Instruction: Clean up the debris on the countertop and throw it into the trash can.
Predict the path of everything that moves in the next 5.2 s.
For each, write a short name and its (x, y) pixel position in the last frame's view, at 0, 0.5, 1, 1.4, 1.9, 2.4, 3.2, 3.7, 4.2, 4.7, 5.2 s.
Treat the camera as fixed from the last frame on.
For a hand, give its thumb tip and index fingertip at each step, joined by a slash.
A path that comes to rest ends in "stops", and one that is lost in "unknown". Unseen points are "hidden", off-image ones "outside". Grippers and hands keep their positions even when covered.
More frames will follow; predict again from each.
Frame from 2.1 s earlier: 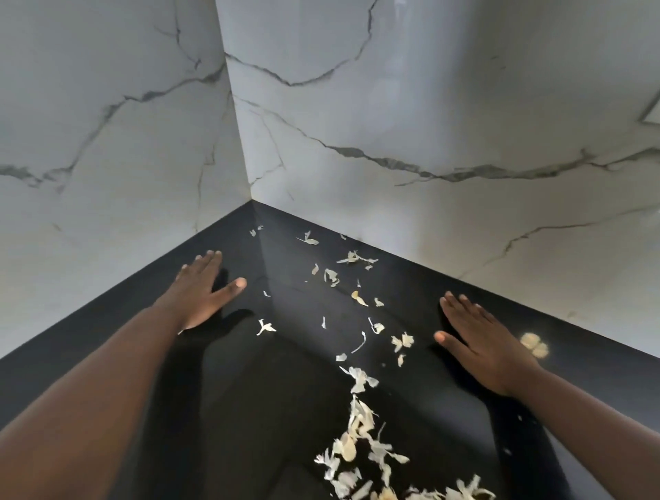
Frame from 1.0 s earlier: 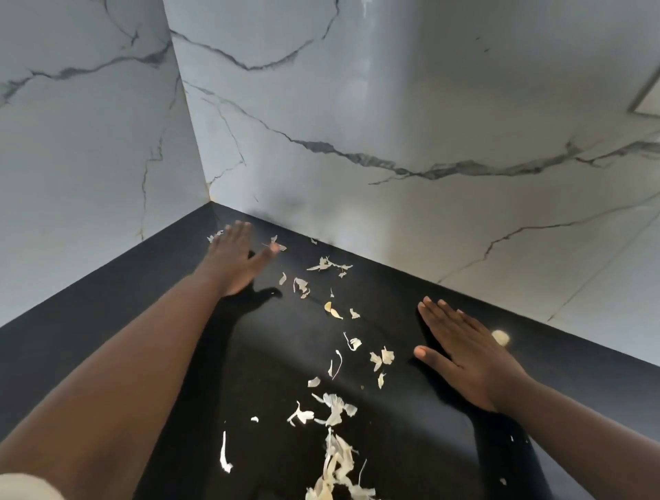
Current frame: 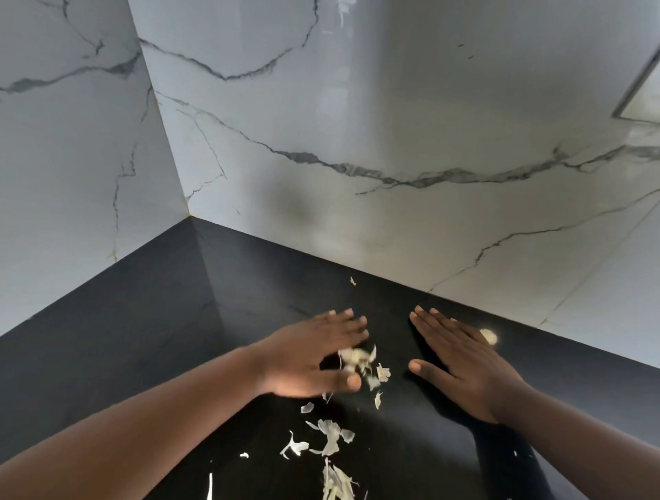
large pile of garlic peels: (345, 402) (344, 429) (358, 497) outside outside outside outside outside outside outside outside
left hand: (360, 380)/(369, 328) (372, 310)/(366, 275) (338, 449)/(382, 381) (246, 459)/(233, 358) outside/(333, 385) outside/(389, 390) outside outside unknown
right hand: (417, 362)/(412, 307) (420, 359)/(412, 305) (419, 358)/(414, 307) (422, 362)/(412, 308) (422, 361)/(414, 308) (415, 358)/(414, 310) (421, 361)/(420, 318) (435, 481)/(417, 448) outside unknown

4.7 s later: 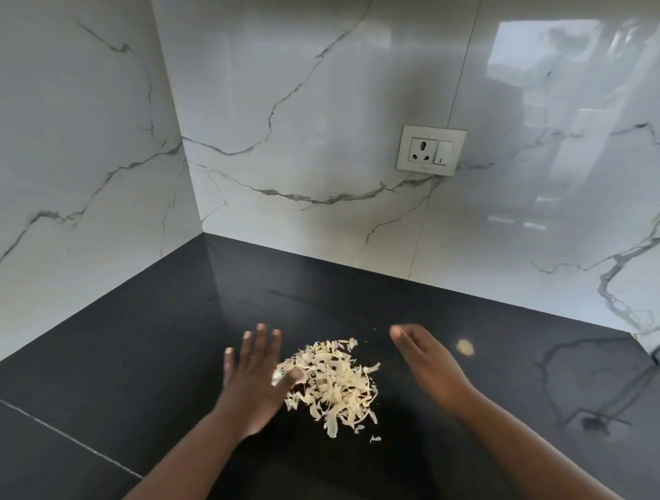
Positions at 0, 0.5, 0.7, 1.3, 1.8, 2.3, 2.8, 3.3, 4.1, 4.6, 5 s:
large pile of garlic peels: (332, 383) (332, 383) (325, 379) (323, 384) (332, 379) (336, 395) (339, 398) (352, 388) (339, 398) (337, 394) (328, 389)
left hand: (297, 371)/(272, 327) (278, 381)/(247, 345) (275, 378)/(244, 343) (282, 384)/(265, 343) (252, 363)/(230, 332) (263, 368)/(238, 336) (265, 368)/(240, 336) (266, 369)/(243, 338) (319, 411)/(292, 349) (343, 387)/(314, 338) (350, 391)/(320, 338)
right hand: (394, 324)/(386, 333) (336, 424)/(391, 367) (344, 362)/(378, 331) (334, 373)/(327, 336) (229, 421)/(222, 379) (274, 354)/(296, 324) (324, 367)/(311, 364) (279, 372)/(288, 367) (342, 448)/(358, 346) (335, 441)/(335, 342) (314, 422)/(308, 363)

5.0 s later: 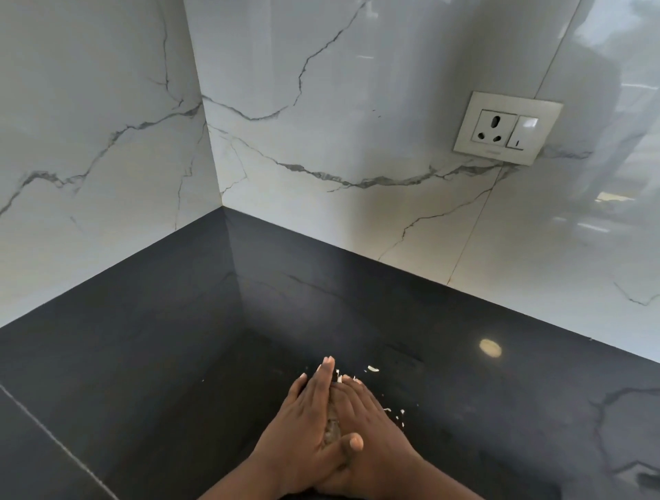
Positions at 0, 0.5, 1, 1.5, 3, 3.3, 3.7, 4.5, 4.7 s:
large pile of garlic peels: (337, 423) (326, 431) (353, 419) (401, 473) outside outside outside hidden hidden
left hand: (364, 442)/(333, 355) (337, 416)/(319, 351) (261, 426)/(272, 377) outside/(263, 470) outside outside outside outside outside
right hand: (315, 461)/(317, 381) (316, 441)/(315, 422) (333, 407)/(356, 411) (379, 444)/(400, 464) outside outside outside outside outside

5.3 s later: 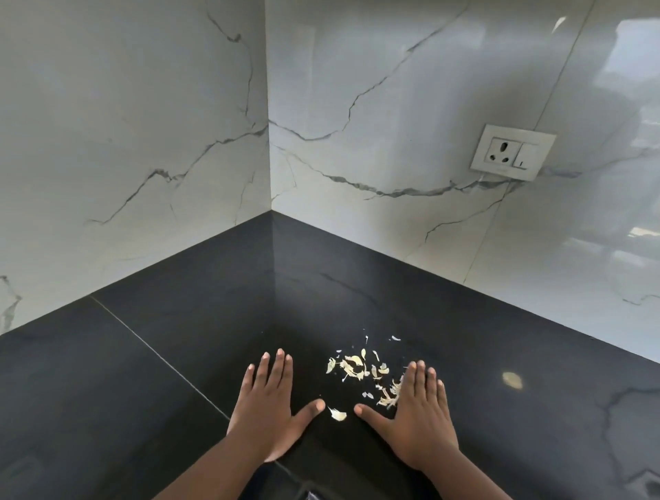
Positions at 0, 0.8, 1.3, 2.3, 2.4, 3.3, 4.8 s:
small clump of garlic peels: (365, 376) (366, 371) (378, 370) (367, 378) (364, 383) (378, 386) (374, 388)
left hand: (321, 398)/(287, 345) (302, 353)/(285, 327) (304, 353)/(284, 326) (299, 355)/(284, 324) (300, 355)/(284, 325) (301, 353)/(285, 327) (301, 355)/(288, 330)
right hand: (359, 403)/(418, 357) (305, 431)/(328, 398) (301, 386)/(341, 347) (367, 330)/(365, 314) (357, 352)/(348, 329) (317, 411)/(352, 385) (379, 392)/(365, 359)

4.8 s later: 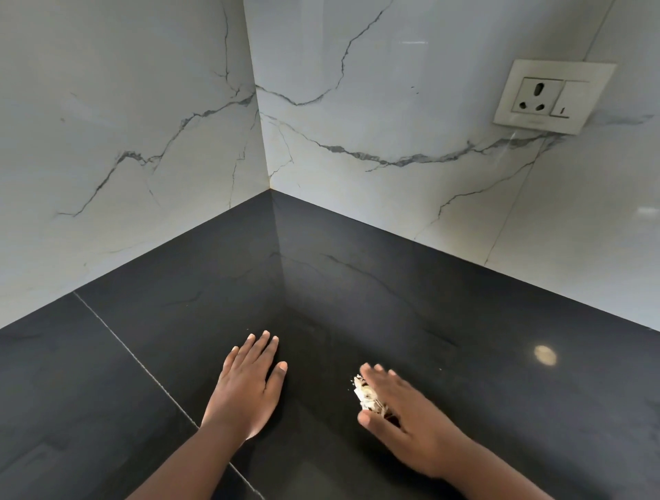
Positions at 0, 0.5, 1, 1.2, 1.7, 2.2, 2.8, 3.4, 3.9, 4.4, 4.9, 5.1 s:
small clump of garlic peels: (370, 397) (367, 404) (361, 407) (359, 402) (371, 402) (377, 419) (377, 415) (433, 424) outside outside outside outside
left hand: (281, 363)/(273, 328) (283, 359)/(276, 330) (284, 362)/(281, 334) (284, 361)/(280, 334) (285, 360)/(281, 333) (287, 369)/(278, 336) (298, 435)/(280, 378) (267, 467)/(286, 452) outside outside outside outside
right hand: (366, 414)/(360, 364) (344, 447)/(378, 367) (344, 424)/(402, 342) (340, 417)/(371, 343) (368, 366)/(360, 366) (362, 408)/(355, 401) (394, 440)/(370, 395) (431, 428)/(419, 414) outside outside outside outside

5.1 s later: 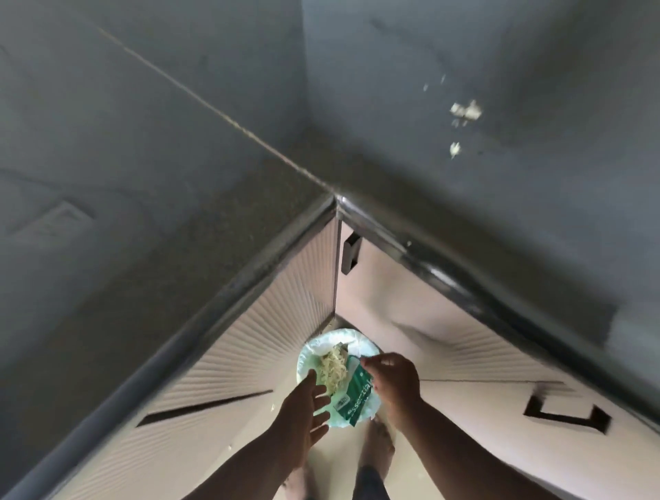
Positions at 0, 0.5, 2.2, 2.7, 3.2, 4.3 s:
left hand: (316, 374)/(331, 389) (350, 286)/(401, 312) unknown
right hand: (357, 361)/(362, 367) (361, 281)/(350, 309) unknown

